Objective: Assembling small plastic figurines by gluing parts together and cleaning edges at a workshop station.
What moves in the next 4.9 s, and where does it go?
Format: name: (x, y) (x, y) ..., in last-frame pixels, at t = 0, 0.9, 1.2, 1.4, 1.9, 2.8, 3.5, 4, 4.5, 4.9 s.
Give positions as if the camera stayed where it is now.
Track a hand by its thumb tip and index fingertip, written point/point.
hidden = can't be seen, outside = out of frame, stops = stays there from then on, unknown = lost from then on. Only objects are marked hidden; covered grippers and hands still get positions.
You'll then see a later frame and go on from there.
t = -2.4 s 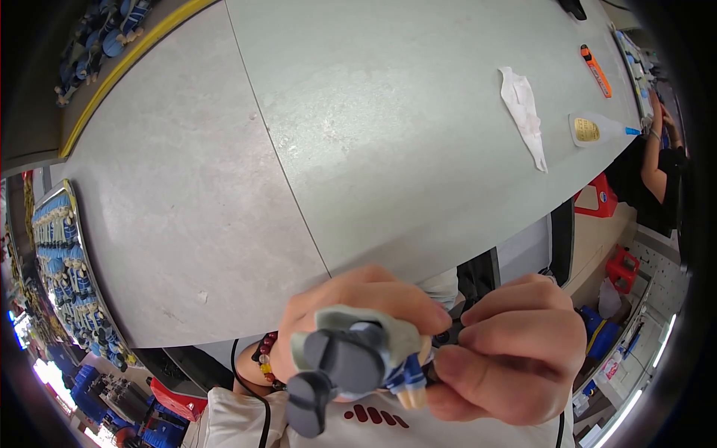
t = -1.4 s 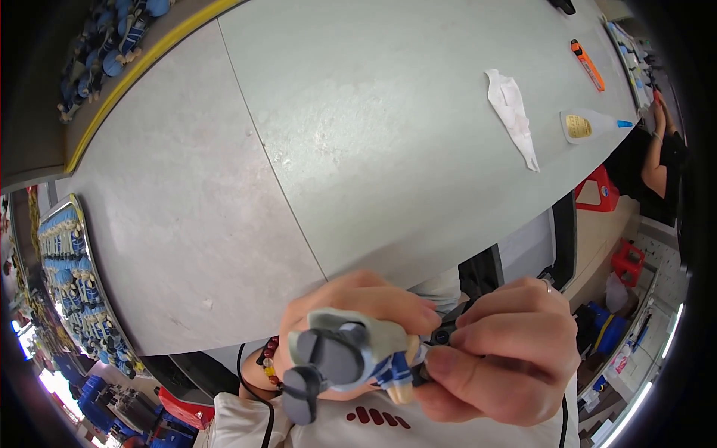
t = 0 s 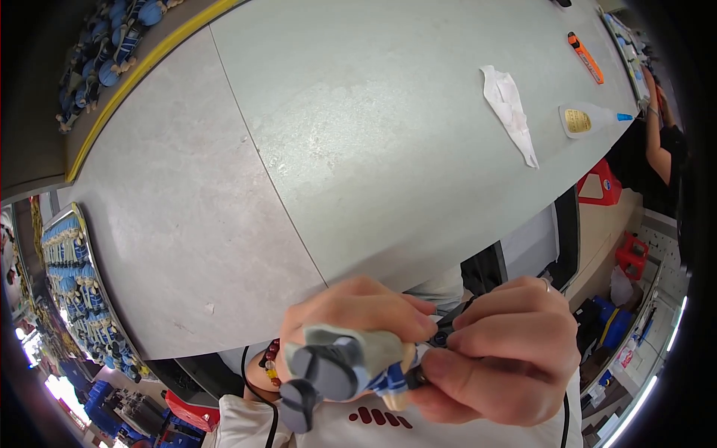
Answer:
blue-haired caped figurine: (350, 366) (360, 331) (365, 322) (377, 313) (383, 322) (396, 343) (401, 295) (357, 296) (366, 310) (372, 314)
black craft knife: (419, 376) (415, 381) (488, 343) (495, 362) (446, 373) (476, 159) stops
glue bottle with blue nozzle: (588, 120) (588, 120) (588, 120) (588, 120) (588, 120) (588, 120) (626, 155) (547, 367) (491, 372) (482, 374)
left hand: (429, 374)/(411, 336) (396, 421)/(412, 309) (394, 373)/(408, 325) (385, 361)/(409, 327) (382, 411)/(409, 322) (402, 347)/(415, 291) (370, 326)/(402, 279) (363, 331)/(390, 266) (388, 341)/(379, 260) (387, 338)/(380, 264)
right hand: (404, 376)/(433, 365) (405, 387)/(436, 367) (454, 376)/(500, 320) (463, 404)/(520, 324) (414, 394)/(471, 341) (631, 210)/(644, 187) (628, 152)/(618, 125) (585, 374)/(625, 315) (480, 362)/(500, 343) (513, 414)/(492, 340)

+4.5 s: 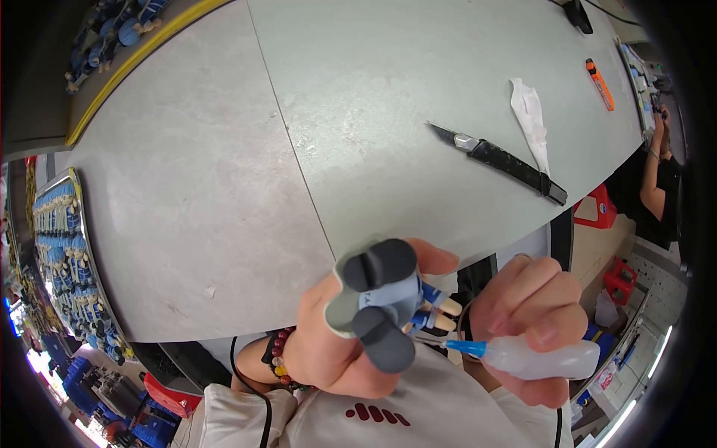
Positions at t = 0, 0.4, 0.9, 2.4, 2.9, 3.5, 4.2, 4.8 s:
blue-haired caped figurine: (389, 302) (394, 307) (398, 307) (389, 275) (364, 313) (393, 279) (413, 359) (416, 388)
glue bottle with blue nozzle: (532, 357) (531, 356) (541, 378) (569, 374) (588, 361) (587, 356) (581, 362) (598, 353)
left hand: (416, 335)/(400, 254) (416, 331)/(401, 258) (417, 330)/(410, 270) (378, 332)/(426, 300) (437, 381)/(391, 251) (362, 352)/(414, 261) (414, 374)/(420, 312) (397, 422)/(400, 364)
right hand: (497, 358)/(518, 340) (526, 410)/(512, 337) (541, 435)/(543, 371) (574, 413)/(575, 362) (584, 402)/(583, 355) (587, 396)/(583, 348) (584, 399)/(578, 354) (623, 334)/(610, 304)

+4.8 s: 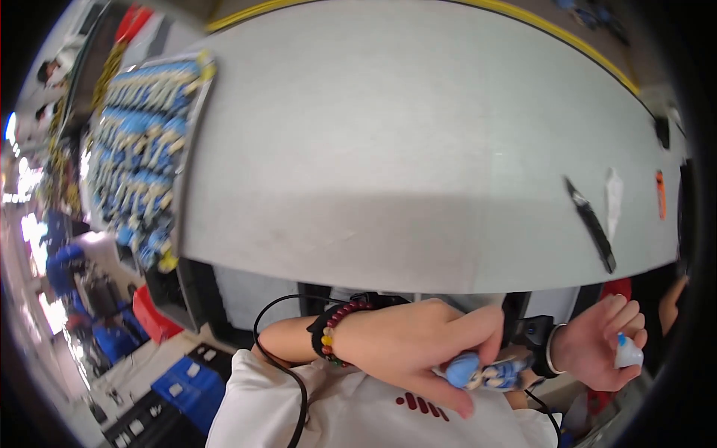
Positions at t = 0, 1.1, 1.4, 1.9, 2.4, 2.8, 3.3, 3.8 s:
blue-haired caped figurine: hidden hidden hidden (608, 12) (589, 10) (570, 8) (550, 310) (540, 283)
black craft knife: (590, 222) (590, 222) (590, 222) (590, 222) (590, 222) (639, 210) stops
glue bottle with blue nozzle: (627, 353) (629, 264) (620, 274) (628, 277) (639, 271) (647, 266) (637, 297) (629, 292)
left hand: (457, 405)/(481, 349) (227, 244)/(220, 236) (232, 245)/(227, 235) (324, 400)/(320, 383) (570, 10)/outside outside (520, 317)/(519, 274) (530, 332)/(509, 282)
right hand: (627, 376)/(626, 346) (644, 272)/(627, 240) (639, 282)/(621, 252) (645, 282)/(627, 257) (645, 277)/(632, 252) (655, 269)/(640, 249) (652, 306)/(635, 282) (647, 301)/(624, 285)

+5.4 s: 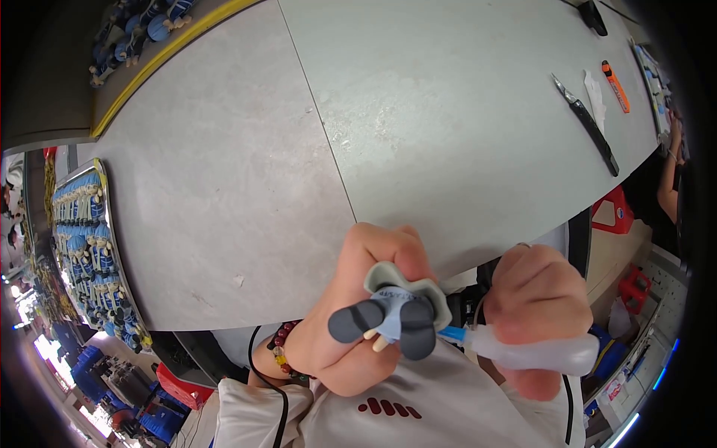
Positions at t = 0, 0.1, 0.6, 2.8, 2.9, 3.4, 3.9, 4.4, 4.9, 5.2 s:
blue-haired caped figurine: (394, 314) (403, 313) (382, 298) (422, 333) (423, 331) (432, 322) (429, 321) (403, 322) (403, 336) (402, 333)
glue bottle with blue nozzle: (529, 348) (573, 339) (601, 311) (561, 360) (569, 357) (585, 347) (585, 345) (563, 363) (533, 363) (530, 360)
left hand: (398, 318)/(414, 267) (399, 319)/(418, 266) (378, 352)/(411, 295) (404, 340)/(422, 302) (409, 342)/(425, 304) (454, 372)/(428, 310) (440, 367)/(449, 298) (398, 343)/(432, 306) (396, 343)/(418, 294) (398, 341)/(423, 305)
right hand: (531, 411)/(507, 327) (589, 387)/(557, 327) (633, 336)/(606, 298) (517, 364)/(531, 344) (523, 354)/(540, 344) (611, 376)/(587, 342) (612, 373)/(585, 342) (580, 409)/(557, 362) (522, 417)/(507, 353) (522, 412)/(506, 352)

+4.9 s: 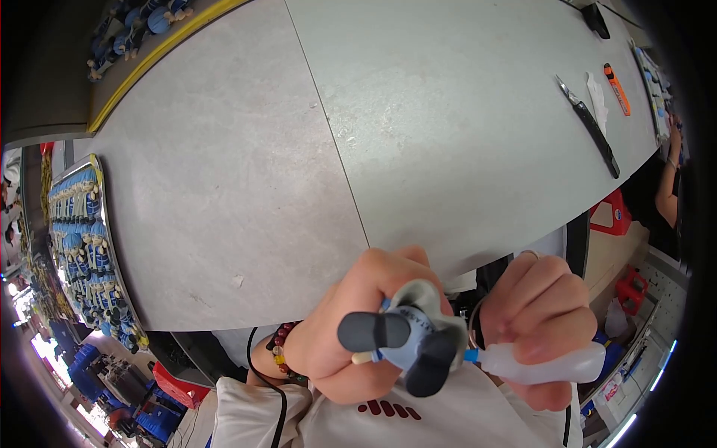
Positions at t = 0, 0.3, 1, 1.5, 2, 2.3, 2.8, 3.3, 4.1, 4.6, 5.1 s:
blue-haired caped figurine: (409, 338) (409, 335) (411, 318) (408, 305) (360, 308) (354, 317) (339, 306) (343, 320) (352, 323) (357, 288) (361, 285)
glue bottle with blue nozzle: (538, 362) (534, 359) (569, 355) (576, 353) (586, 343) (550, 367) (511, 379) (532, 377) (479, 385) (579, 371) (590, 337)
left hand: (400, 345)/(423, 295) (402, 342)/(428, 306) (417, 343)/(410, 303) (411, 366)/(434, 302) (388, 333)/(415, 279) (404, 325)/(411, 304) (421, 328)/(390, 285) (406, 325)/(399, 291) (432, 318)/(399, 289) (392, 338)/(412, 315) (397, 350)/(407, 303)
right hand: (528, 416)/(512, 353) (527, 411)/(511, 352) (530, 356)/(556, 348) (591, 388)/(566, 352) (617, 368)/(576, 346) (564, 410)/(543, 366) (491, 434)/(490, 370) (525, 428)/(520, 375) (444, 434)/(446, 365) (567, 425)/(568, 376) (600, 379)/(597, 325)

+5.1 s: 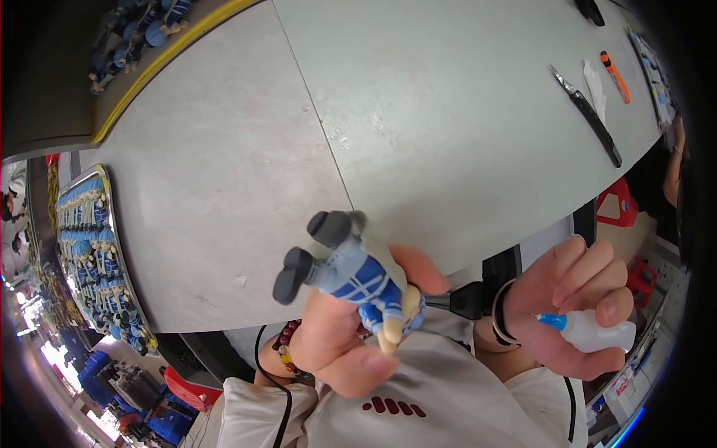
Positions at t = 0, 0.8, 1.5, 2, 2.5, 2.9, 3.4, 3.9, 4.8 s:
blue-haired caped figurine: (358, 280) (367, 316) (383, 297) (398, 306) (408, 285) (410, 293) (387, 293) (396, 340) (377, 342)
glue bottle with blue nozzle: (594, 332) (590, 337) (595, 339) (566, 370) (560, 355) (552, 354) (606, 301) (611, 217) (607, 223)
left hand: (394, 345)/(404, 298) (440, 379)/(421, 317) (430, 326)/(412, 211) (394, 333)/(428, 292) (422, 349)/(430, 267) (421, 337)/(441, 282) (406, 339)/(428, 286) outside/(444, 241) (338, 440)/(418, 279)
right hand: (604, 375)/(600, 319) (600, 381)/(595, 331) (604, 379)/(598, 333) (576, 413)/(566, 372) (560, 414)/(547, 351) (528, 372)/(537, 349) (629, 347)/(609, 288) (643, 239)/(616, 161) (637, 246)/(612, 177)

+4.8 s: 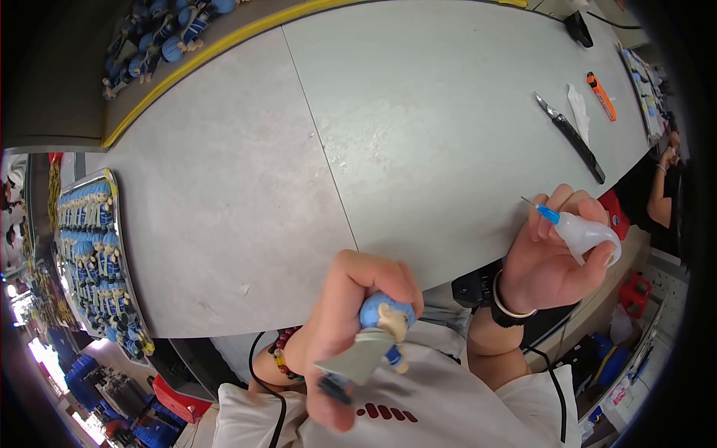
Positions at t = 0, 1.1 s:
blue-haired caped figurine: (367, 342) (431, 328)
left hand: (333, 434)/(403, 286) (405, 338)/(437, 270)

